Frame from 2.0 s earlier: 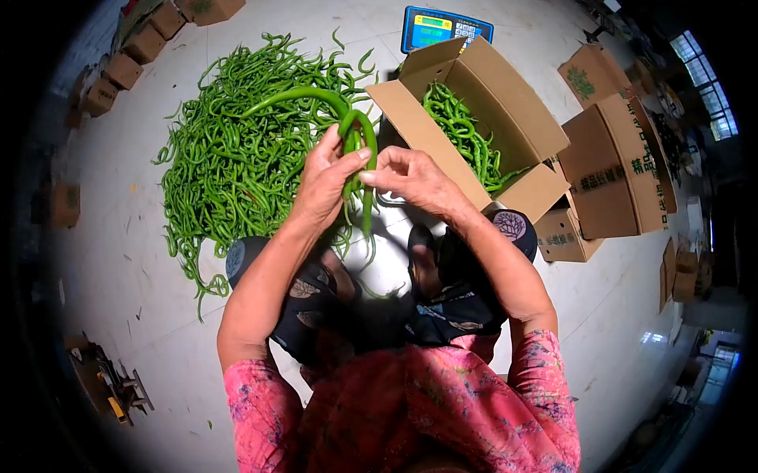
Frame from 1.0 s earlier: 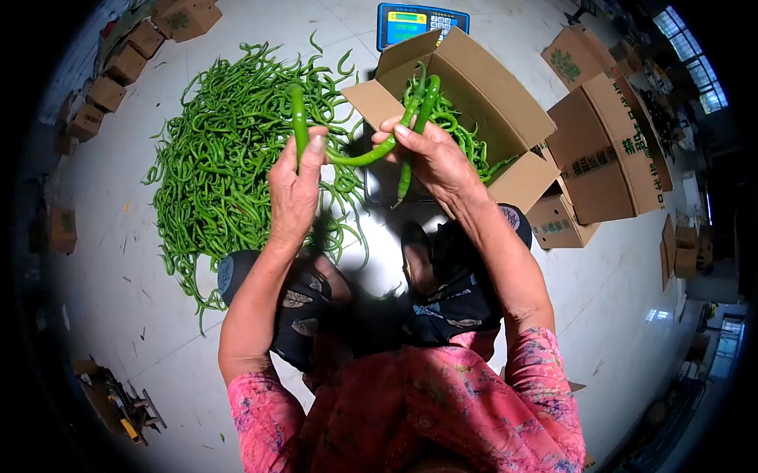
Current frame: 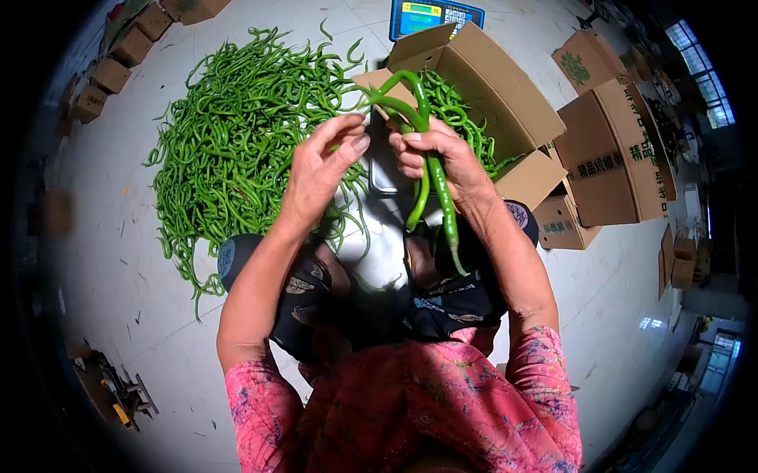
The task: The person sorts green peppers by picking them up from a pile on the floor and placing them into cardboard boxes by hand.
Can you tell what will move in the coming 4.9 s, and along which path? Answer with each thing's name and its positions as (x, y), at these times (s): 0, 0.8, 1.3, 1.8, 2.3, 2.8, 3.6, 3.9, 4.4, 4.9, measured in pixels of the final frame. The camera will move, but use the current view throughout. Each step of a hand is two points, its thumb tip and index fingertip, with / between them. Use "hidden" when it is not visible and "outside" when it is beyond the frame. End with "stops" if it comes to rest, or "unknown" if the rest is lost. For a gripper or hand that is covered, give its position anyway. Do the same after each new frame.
bunch of long green peppers: (424, 148) (375, 177) (496, 99) (463, 119) stops
bunch of curly green peppers: hidden hidden hidden hidden hidden (347, 158) (335, 150) (280, 120) (297, 153) (323, 175)
left hand: (365, 139)/(362, 125) (365, 136)/(374, 132) (357, 144)/(365, 134) (316, 158)/(316, 153) (342, 168)/(339, 157) (352, 165)/(352, 145) (338, 158)/(339, 142) (291, 110)/(294, 105) (281, 148)/(317, 118) (317, 168)/(348, 132)
right hand: (410, 136)/(393, 126) (361, 185)/(351, 183) (467, 88)/(486, 76) (433, 148)/(436, 126) (409, 215)/(391, 193) (414, 218)/(387, 196) (409, 214)/(396, 189) (418, 209)/(399, 182) (391, 162)/(391, 138) (359, 187)/(341, 173)

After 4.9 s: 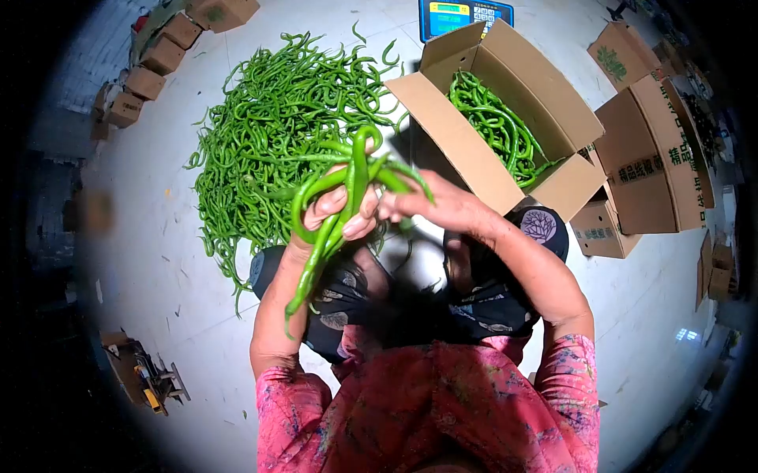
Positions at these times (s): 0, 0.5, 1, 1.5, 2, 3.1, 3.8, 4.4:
bunch of curly green peppers: (349, 189) (371, 175) (354, 167) (368, 175) (361, 197) (362, 185) (383, 183) (403, 169)
left hand: (339, 186)/(373, 146) (385, 212)/(388, 160) (351, 201)/(354, 155) (381, 174)/(380, 157) (367, 170)/(375, 150) (372, 169)/(369, 138) (391, 183)/(391, 161) (381, 172)/(390, 163)
right hand: (384, 202)/(370, 185) (408, 154)/(396, 140) (421, 140)/(408, 129) (402, 160)/(389, 145) (438, 129)/(427, 108) (388, 214)/(380, 209) (410, 158)/(405, 176) (425, 136)/(416, 134)

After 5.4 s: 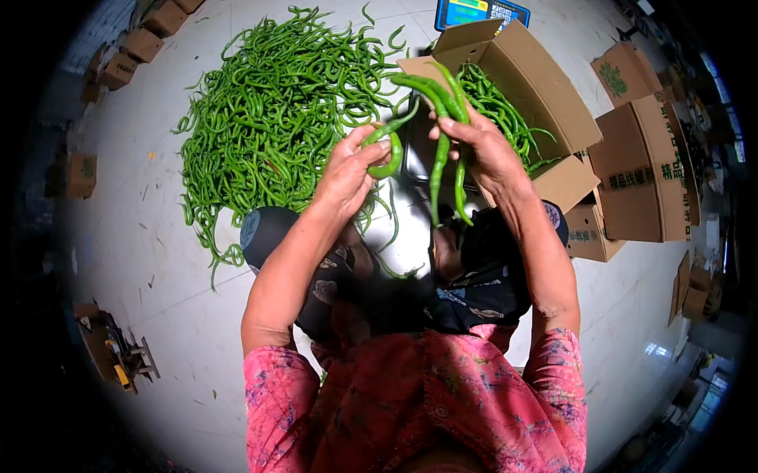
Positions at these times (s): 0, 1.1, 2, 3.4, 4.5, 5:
bunch of curly green peppers: (429, 132) (364, 143) (386, 140) (501, 121) stops
left hand: (386, 141)/(387, 126) (363, 126)/(366, 100) (402, 143)/(403, 119) (381, 121)/(386, 118) (426, 245)/(430, 233) (421, 351)/(437, 344)
right hand: (443, 121)/(434, 106) (439, 118)/(437, 110) (418, 149)/(417, 142) (430, 195)/(428, 180) (437, 188)/(434, 178) (420, 251)/(419, 234)

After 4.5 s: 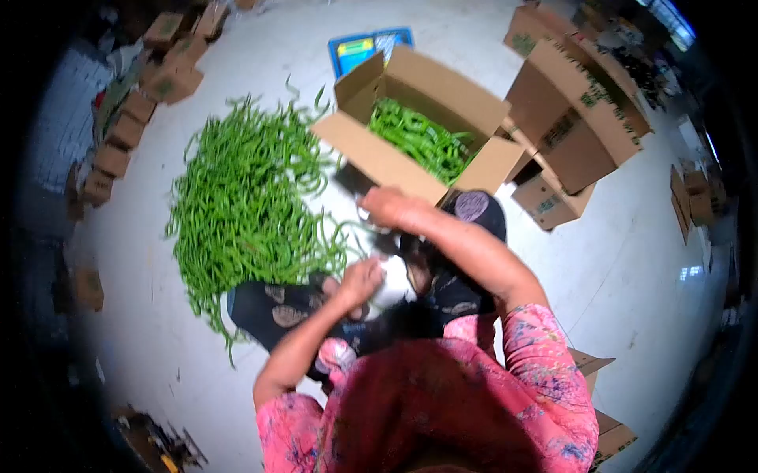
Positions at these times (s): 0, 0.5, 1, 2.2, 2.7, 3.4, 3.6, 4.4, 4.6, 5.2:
left hand: (381, 270)/(384, 259) (399, 359)/(410, 348) (403, 372)/(411, 362) (395, 344)/(396, 339) (401, 346)/(394, 342) (394, 350)/(393, 342) (393, 351)/(391, 341) (209, 316)/(210, 308) (241, 304)/(240, 297) (329, 271)/(331, 266)
right hand: (372, 219)/(369, 212) (370, 276)/(366, 262) (403, 344)/(398, 334) (406, 373)/(389, 368) (421, 359)/(418, 353) (410, 359)/(407, 358) (407, 353)/(398, 352) (381, 256)/(383, 249) (358, 233)/(357, 222) (373, 196)/(367, 186)

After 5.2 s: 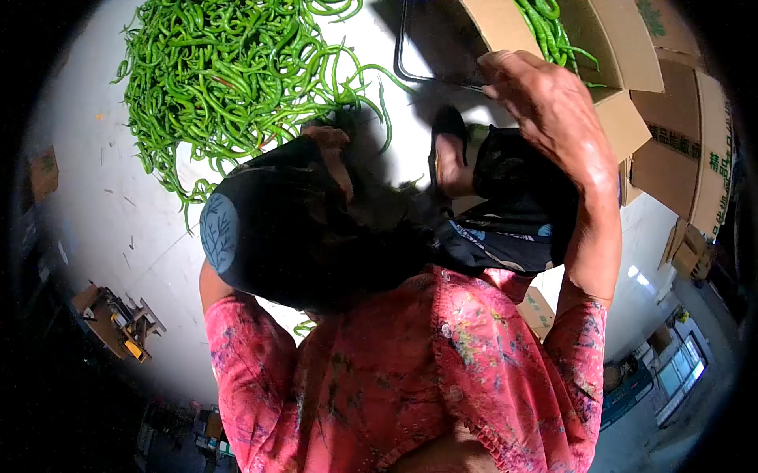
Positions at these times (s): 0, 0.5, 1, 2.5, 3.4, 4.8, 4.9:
left hand: (341, 140)/(344, 132) (406, 151)/(410, 145) (417, 142)/(419, 135) (475, 131)/(481, 125) (382, 84)/(361, 60) (361, 70)/(352, 58) (360, 72)/(347, 59)
right hand: (504, 90)/(498, 67) (512, 100)/(499, 64) (494, 94)/(480, 55) (575, 104)/(580, 67) (507, 95)/(512, 57) (485, 103)/(476, 61) (487, 104)/(478, 62)

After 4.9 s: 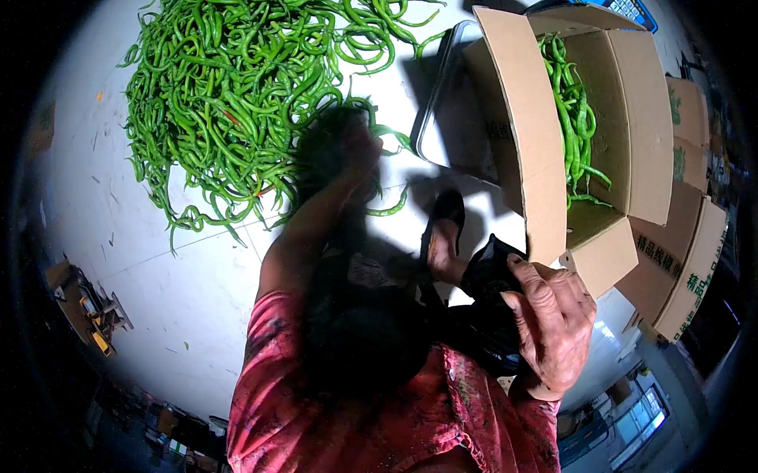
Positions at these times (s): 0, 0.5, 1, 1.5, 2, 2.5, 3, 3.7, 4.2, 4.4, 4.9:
bunch of long green peppers: (367, 132) (298, 103) (214, 101) (440, 108) (617, 114) (593, 46) (582, 85) (569, 126) stops
small handful of green peppers: hidden hidden hidden hidden hidden hidden hidden (413, 222) (356, 172) (353, 159) (360, 143)
left hand: (375, 137)/(364, 119) (298, 94)/(318, 74) (161, 71)/(220, 8) unknown
right hand: (508, 296)/(516, 261) (516, 311)/(523, 276) (523, 310)/(533, 284) (522, 345)/(560, 299) (651, 359)/(643, 319) (657, 292)/(652, 266) (684, 284)/(679, 246) (678, 284)/(682, 262) (651, 286)/(645, 259) (635, 275)/(628, 252) (620, 269)/(618, 245)

